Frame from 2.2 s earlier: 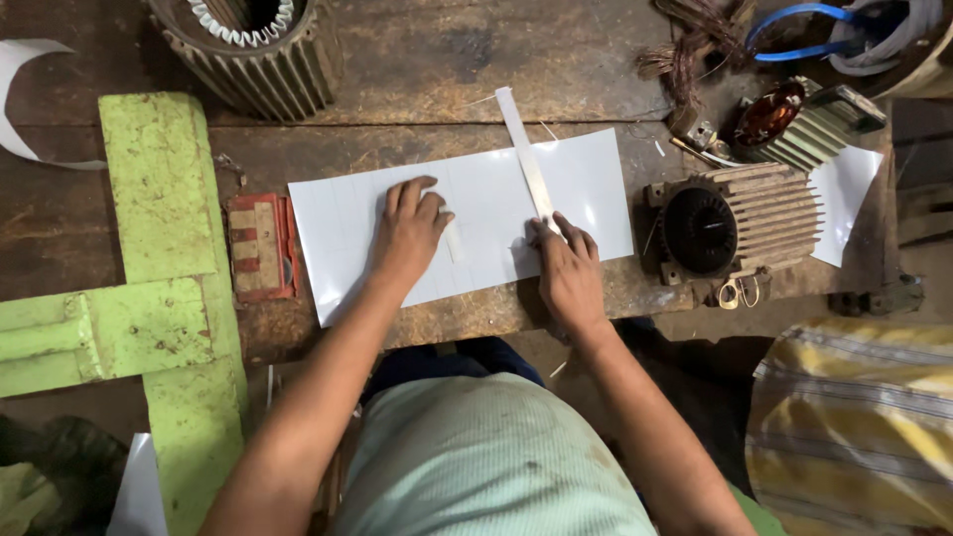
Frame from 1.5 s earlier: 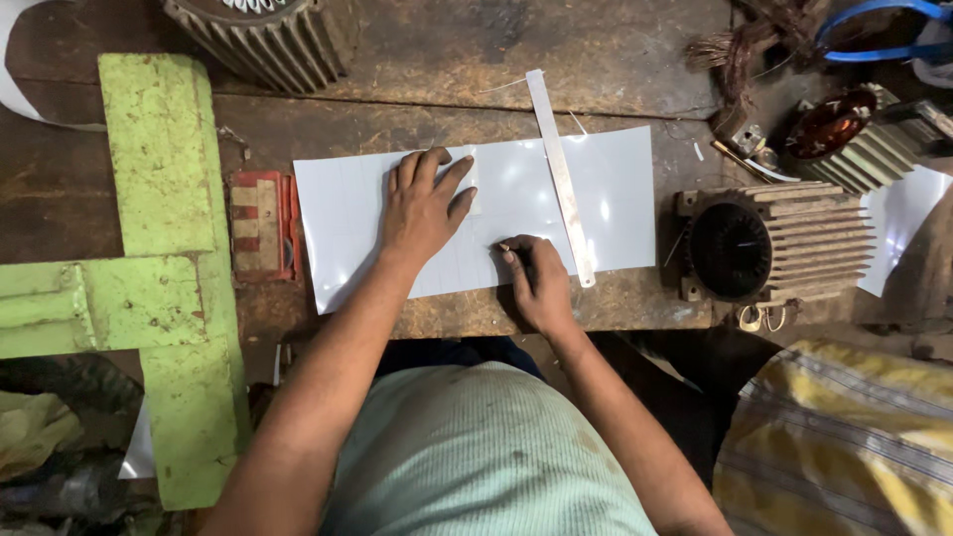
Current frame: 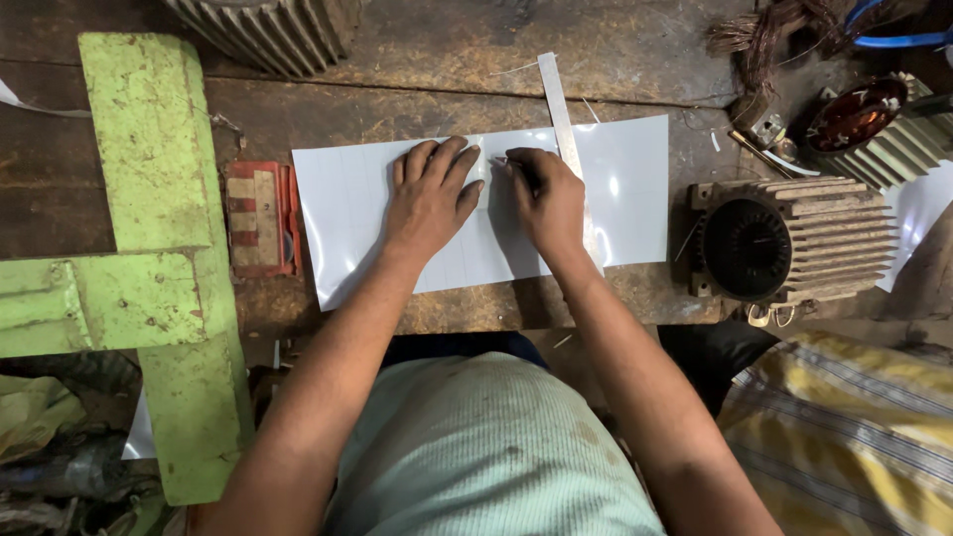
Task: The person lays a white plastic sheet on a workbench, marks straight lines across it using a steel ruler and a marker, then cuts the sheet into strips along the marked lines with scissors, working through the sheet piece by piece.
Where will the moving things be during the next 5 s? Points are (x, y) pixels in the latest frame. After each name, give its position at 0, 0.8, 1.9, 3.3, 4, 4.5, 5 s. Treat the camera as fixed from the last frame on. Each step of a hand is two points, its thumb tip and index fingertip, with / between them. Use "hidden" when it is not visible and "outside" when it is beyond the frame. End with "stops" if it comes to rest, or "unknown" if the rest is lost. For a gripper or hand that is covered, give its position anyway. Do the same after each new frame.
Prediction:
steel ruler: (572, 164) (572, 164) (572, 164) (572, 164) (492, 194) (465, 182) (467, 173)
small white plastic template strip: (481, 176) (480, 174) (484, 282) (474, 263) hidden hidden hidden
short pencil stub marker: (505, 161) (490, 147) (551, 296) (514, 245) hidden hidden (504, 249)
left hand: (480, 187)/(473, 150) (477, 192)/(475, 155) (484, 297)/(483, 261) (474, 276)/(467, 238) (453, 191)/(472, 152) (466, 203)/(454, 136) (466, 216)/(453, 127)
right hand: (513, 168)/(515, 154) (498, 155)/(497, 141) (559, 309)/(562, 296) (525, 258)/(526, 238) (505, 262)/(504, 231) (478, 278)/(516, 241) (474, 276)/(512, 239)

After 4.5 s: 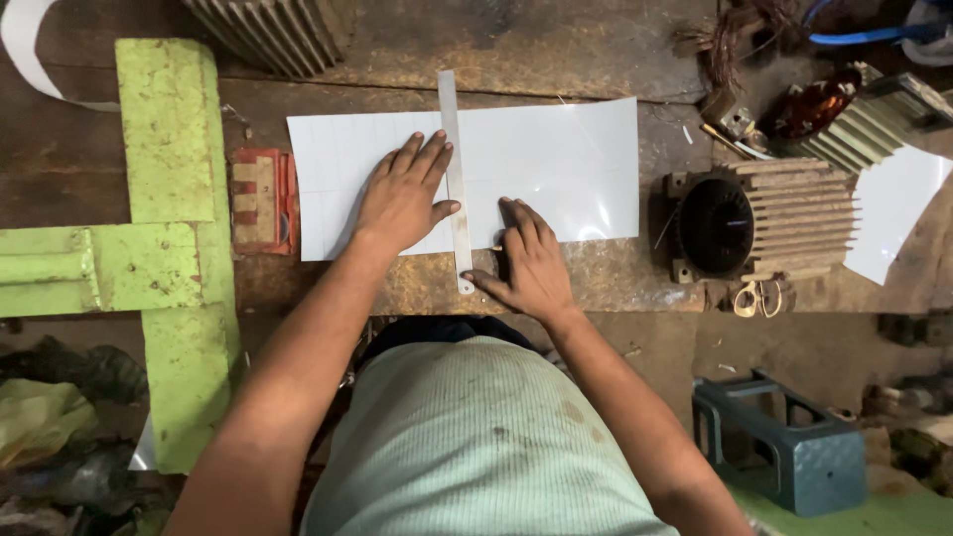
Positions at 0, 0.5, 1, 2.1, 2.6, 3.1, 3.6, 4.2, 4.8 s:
steel ruler: (456, 182) (458, 174) (457, 174) (459, 173) (462, 173) (465, 176) (464, 176) (537, 223) (546, 222)
small white plastic template strip: hidden hidden hidden hidden (382, 200) (382, 200) (382, 200) (382, 200) (464, 182)
short pencil stub marker: hidden (495, 247) (491, 247) hidden hidden hidden hidden (533, 226) (531, 232)
left hand: (459, 205)/(447, 142) (459, 217)/(447, 134) (454, 222)/(442, 134) (459, 237)/(447, 134) (463, 237)/(456, 140) (464, 245)/(457, 148) (465, 242)/(459, 147) (514, 228)/(505, 178) (464, 196)/(456, 165)
right hand: (469, 274)/(506, 239) (465, 272)/(503, 237) (463, 271)/(501, 233) (492, 216)/(496, 208) (491, 204)/(481, 185) (491, 243)/(488, 219) (482, 209)/(484, 200) (539, 233)/(536, 220) (539, 242)/(538, 228)

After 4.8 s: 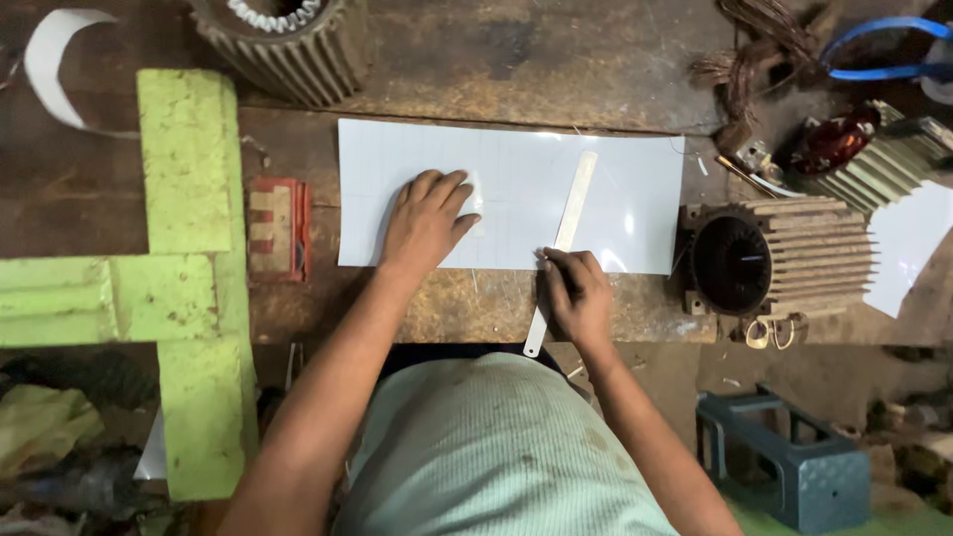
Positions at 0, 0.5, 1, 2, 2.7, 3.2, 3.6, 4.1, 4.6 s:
small white plastic template strip: (475, 203) (516, 176) (512, 176) (512, 179) (512, 177) (508, 288) stops
short pencil stub marker: (542, 256) (539, 259) (539, 262) (547, 210) (556, 259) (563, 298) (556, 301) (543, 297) hidden
left hand: (475, 218)/(468, 186) (514, 187)/(515, 151) (508, 185)/(515, 151) (510, 189)/(513, 154) (506, 193)/(511, 157) (503, 301)/(509, 264) (501, 305)/(505, 265) (502, 307)/(502, 266) (491, 312)/(500, 269)
right hand: (550, 266)/(549, 252) (546, 271)/(543, 256) (544, 273)/(543, 258) (554, 225)/(556, 208) (532, 157)/(531, 148) (573, 310)/(572, 295) (563, 313)/(564, 299) (547, 308)/(548, 292) (522, 288)/(522, 271)

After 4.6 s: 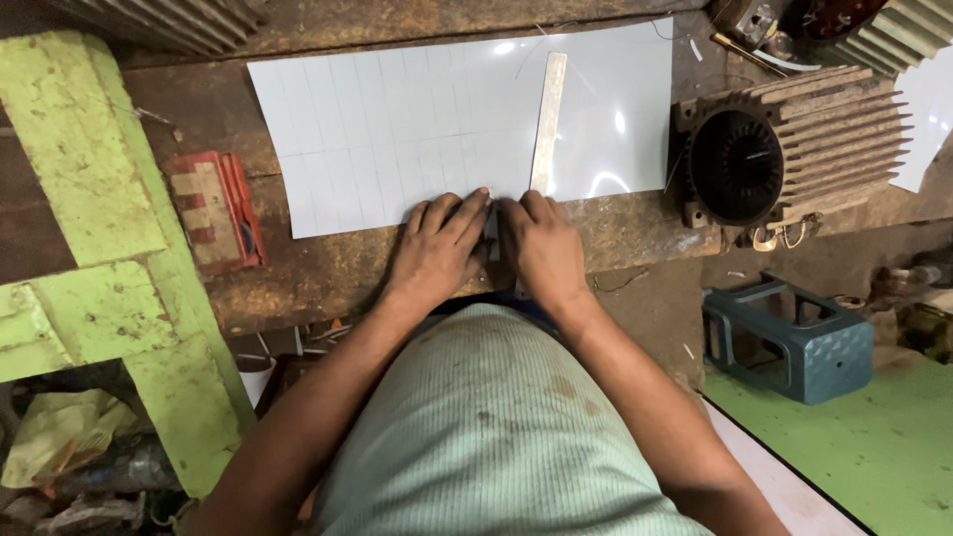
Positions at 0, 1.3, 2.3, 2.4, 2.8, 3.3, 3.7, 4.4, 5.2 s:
steel ruler: (541, 174) (489, 168) (484, 165) (482, 165) (482, 165) (480, 163) stops
short pencil stub marker: hidden hidden (510, 206) (508, 206) (509, 207) (509, 207) (510, 207) (510, 157) (488, 146)
left hand: (479, 254)/(481, 207) (485, 157)/(461, 80) (464, 178)/(447, 69) (465, 180)/(448, 70) (466, 180)/(447, 70) (466, 190)/(448, 69) stops
right hand: (507, 226)/(505, 207) (544, 178)/(546, 162) (481, 240)/(514, 174) (480, 242)/(514, 182) (479, 242)/(515, 180) (480, 241)/(515, 177) (479, 242)/(517, 182) (519, 169)/(511, 149) (499, 161)/(495, 147)

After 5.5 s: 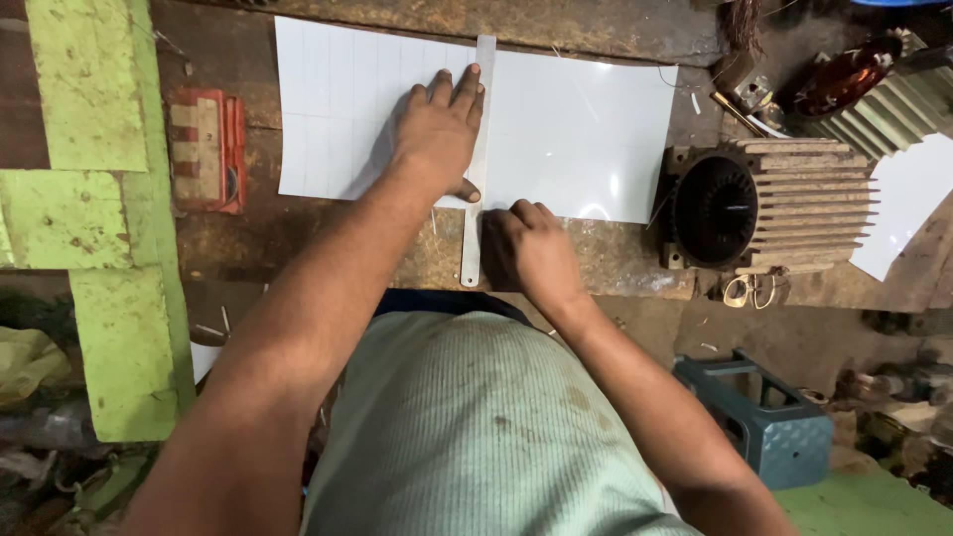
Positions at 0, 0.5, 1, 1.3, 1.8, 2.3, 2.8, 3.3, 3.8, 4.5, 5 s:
steel ruler: (478, 162) (480, 164) (478, 163) (519, 201) stops
small white plastic template strip: hidden hidden hidden (398, 151) (461, 137) (502, 117) (502, 111) (502, 110) (504, 112) (501, 150) (489, 239)
short pencil stub marker: hidden hidden hidden (539, 188) (520, 182) (518, 188) (518, 192) (518, 191) (524, 81) (538, 164) (547, 238)
left hand: (469, 202)/(476, 87) (471, 208)/(477, 101) (472, 203)/(480, 89) (507, 221)/(515, 148) (461, 169)/(459, 119) (502, 140)/(503, 86) (497, 138)/(500, 85) (498, 137)/(501, 84) (498, 140)/(500, 83) (494, 178)/(499, 125) (483, 266)/(489, 219)
right hand: (499, 231)/(498, 216) (503, 81)/(501, 67) (515, 247)/(517, 232) (546, 200)/(548, 187) (528, 191)/(526, 180) (526, 198)/(525, 187) (525, 203)/(524, 190) (526, 203)/(524, 190) (529, 92)/(533, 80) (540, 175)/(545, 165) (555, 247)/(557, 237)

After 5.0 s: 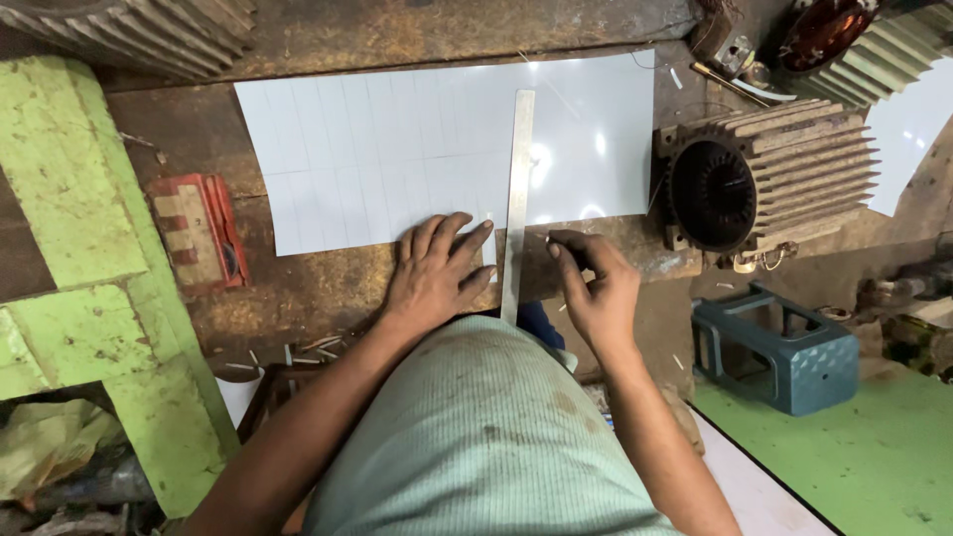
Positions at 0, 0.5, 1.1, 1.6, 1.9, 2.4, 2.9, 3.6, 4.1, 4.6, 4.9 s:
steel ruler: (517, 208) (517, 208) (517, 208) (517, 208) (517, 208) (471, 148) stops
short pencil stub marker: (548, 240) (532, 246) (496, 216) (522, 200) (537, 191) (519, 203) (513, 214) (507, 214) (508, 215) (529, 196) (498, 154)
left hand: (490, 274)/(487, 226) (489, 273)/(484, 225) (483, 273)/(480, 226) (482, 267)/(475, 215) (435, 218)/(412, 173) (476, 158)/(457, 84) (470, 193)/(454, 84) (466, 200)/(451, 81) stops
right hand: (557, 247)/(558, 237) (541, 254)/(541, 242) (505, 231)/(503, 212) (507, 236)/(509, 227) (547, 197)/(552, 193) (529, 211)/(529, 196) (478, 247)/(519, 204) (474, 247)/(518, 202) (474, 246)/(520, 199) (528, 197)/(530, 184) (505, 163)/(501, 149)

